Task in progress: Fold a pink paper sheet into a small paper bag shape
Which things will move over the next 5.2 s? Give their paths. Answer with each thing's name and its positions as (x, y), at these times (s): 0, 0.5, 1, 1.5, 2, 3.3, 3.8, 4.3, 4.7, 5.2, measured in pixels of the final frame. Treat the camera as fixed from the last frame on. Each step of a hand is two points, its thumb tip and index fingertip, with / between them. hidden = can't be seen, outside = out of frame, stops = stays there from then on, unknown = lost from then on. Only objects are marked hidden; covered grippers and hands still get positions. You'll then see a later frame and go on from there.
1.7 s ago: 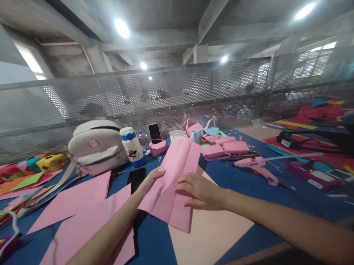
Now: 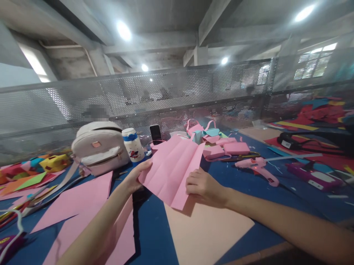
creased pink paper sheet: (174, 170) (175, 171) (178, 180) (176, 166) (177, 168) (179, 173) (178, 182) (192, 178) (195, 191) (194, 194)
left hand: (155, 164)/(157, 160) (159, 168)/(161, 154) (163, 170)/(164, 156) (152, 159)/(149, 153) (159, 168)/(158, 170) (158, 170)/(160, 165) (161, 171)/(163, 164) (163, 169)/(165, 165) (172, 170)/(175, 175) (173, 172)/(175, 171)
right hand: (186, 192)/(189, 195) (187, 195)/(187, 197) (195, 161)/(200, 147) (202, 155)/(203, 155) (218, 170)/(214, 160) (259, 178)/(257, 173) (181, 190)/(169, 166) (183, 170)/(183, 164) (182, 178)/(184, 173) (185, 188)/(179, 178)

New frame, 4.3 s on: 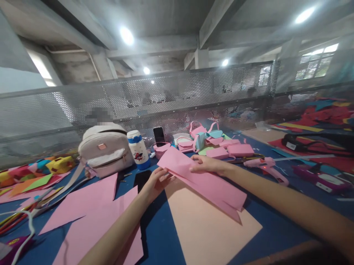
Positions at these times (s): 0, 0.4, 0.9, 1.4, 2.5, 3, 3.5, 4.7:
creased pink paper sheet: (198, 180) (202, 193) (201, 197) (204, 204) (204, 202) (208, 213) (208, 213) (210, 218)
left hand: (170, 171)/(171, 167) (178, 172)/(181, 177) (179, 174)/(181, 173) (179, 173)/(181, 172) (172, 170)/(172, 180) (182, 175)/(180, 186) (178, 174)/(176, 177) (184, 181)/(180, 181)
right hand: (189, 172)/(189, 166) (189, 180)/(190, 175) (192, 190)/(185, 180) (196, 198)/(184, 186) (190, 188)/(185, 180) (192, 187)/(185, 177) (191, 183)/(187, 174) (189, 183)/(191, 176)

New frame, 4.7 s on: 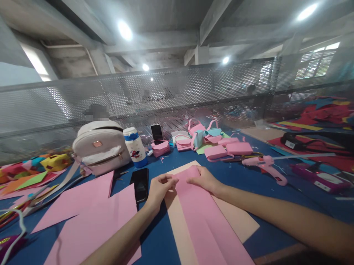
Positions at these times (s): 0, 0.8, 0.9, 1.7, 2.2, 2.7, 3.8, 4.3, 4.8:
creased pink paper sheet: (206, 217) (205, 217) (205, 216) (209, 218) (208, 218) (206, 216) (205, 215) (193, 196) (178, 164)
left hand: (181, 179)/(176, 179) (177, 177)/(176, 173) (177, 177)/(176, 171) (182, 181)/(181, 175) (180, 178)/(179, 174) (177, 175)/(175, 174) (183, 181)/(181, 180) (189, 203)/(184, 203) (177, 176)/(175, 172)
right hand: (185, 181)/(188, 174) (186, 178)/(188, 172) (186, 178)/(188, 172) (185, 181)/(186, 175) (185, 180)/(186, 175) (186, 179)/(187, 174) (187, 174)/(190, 170) (200, 152)/(201, 152) (186, 176)/(186, 175)

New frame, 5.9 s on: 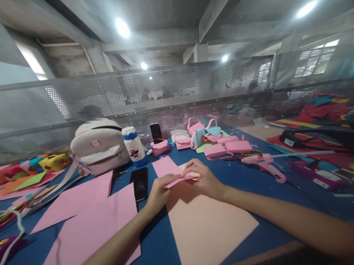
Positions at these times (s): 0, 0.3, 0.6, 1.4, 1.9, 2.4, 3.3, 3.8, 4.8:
left hand: (178, 182)/(185, 178) (182, 183)/(185, 187) (176, 174)/(179, 175) (177, 177)/(180, 172) (178, 177)/(179, 172) (178, 176)/(178, 172) (171, 171)/(170, 170) (175, 174)/(174, 174) (184, 182)/(181, 185)
right hand: (184, 180)/(182, 177) (186, 175)/(187, 178) (186, 172)/(188, 175) (185, 176)/(187, 179) (186, 176)/(187, 179) (185, 176)/(187, 179) (189, 164)/(191, 164) (187, 171)/(189, 169) (187, 174)/(187, 169)

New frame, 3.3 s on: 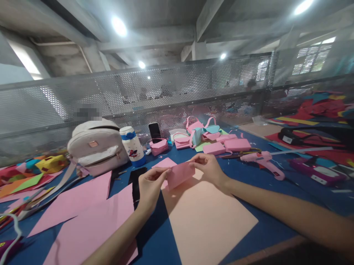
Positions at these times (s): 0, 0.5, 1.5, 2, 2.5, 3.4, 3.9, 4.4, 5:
creased pink paper sheet: (176, 173) (177, 176) (176, 175) (176, 175) (176, 174) (175, 173) (174, 172) (177, 173) (171, 165)
left hand: (170, 170)/(169, 170) (174, 173)/(173, 174) (183, 181)/(181, 184) (182, 181)/(181, 184) (182, 182)/(181, 182) (181, 181)/(182, 180) (181, 180)/(181, 182) (170, 170)/(169, 172) (174, 166)/(173, 168)
right hand: (188, 164)/(190, 164) (186, 170)/(188, 168) (186, 173)/(187, 169) (187, 172)/(186, 169) (187, 173)/(186, 171) (183, 182)/(182, 180) (185, 179)/(185, 179) (190, 160)/(192, 162) (178, 168)/(176, 165)

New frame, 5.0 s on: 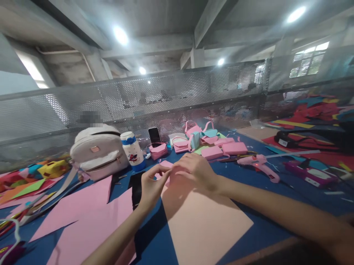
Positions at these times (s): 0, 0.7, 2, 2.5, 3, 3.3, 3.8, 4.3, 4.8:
creased pink paper sheet: (169, 169) (181, 163) (184, 196) (188, 191) (188, 192) (189, 193) (189, 191) (195, 192) (197, 199)
left hand: (172, 170)/(171, 172) (166, 165)/(167, 164) (177, 179)/(179, 184) (182, 180)/(186, 183) (180, 182)/(186, 185) (181, 182)/(186, 184) (172, 184)/(177, 188) (175, 181)/(178, 187) (171, 188)/(172, 198)
right hand: (175, 172)/(173, 169) (199, 134)/(200, 135) (199, 171)/(195, 170) (192, 178)/(189, 179) (194, 178)/(189, 180) (189, 180)/(187, 182) (192, 177)/(190, 179) (185, 179)/(184, 182) (187, 182)/(189, 185)

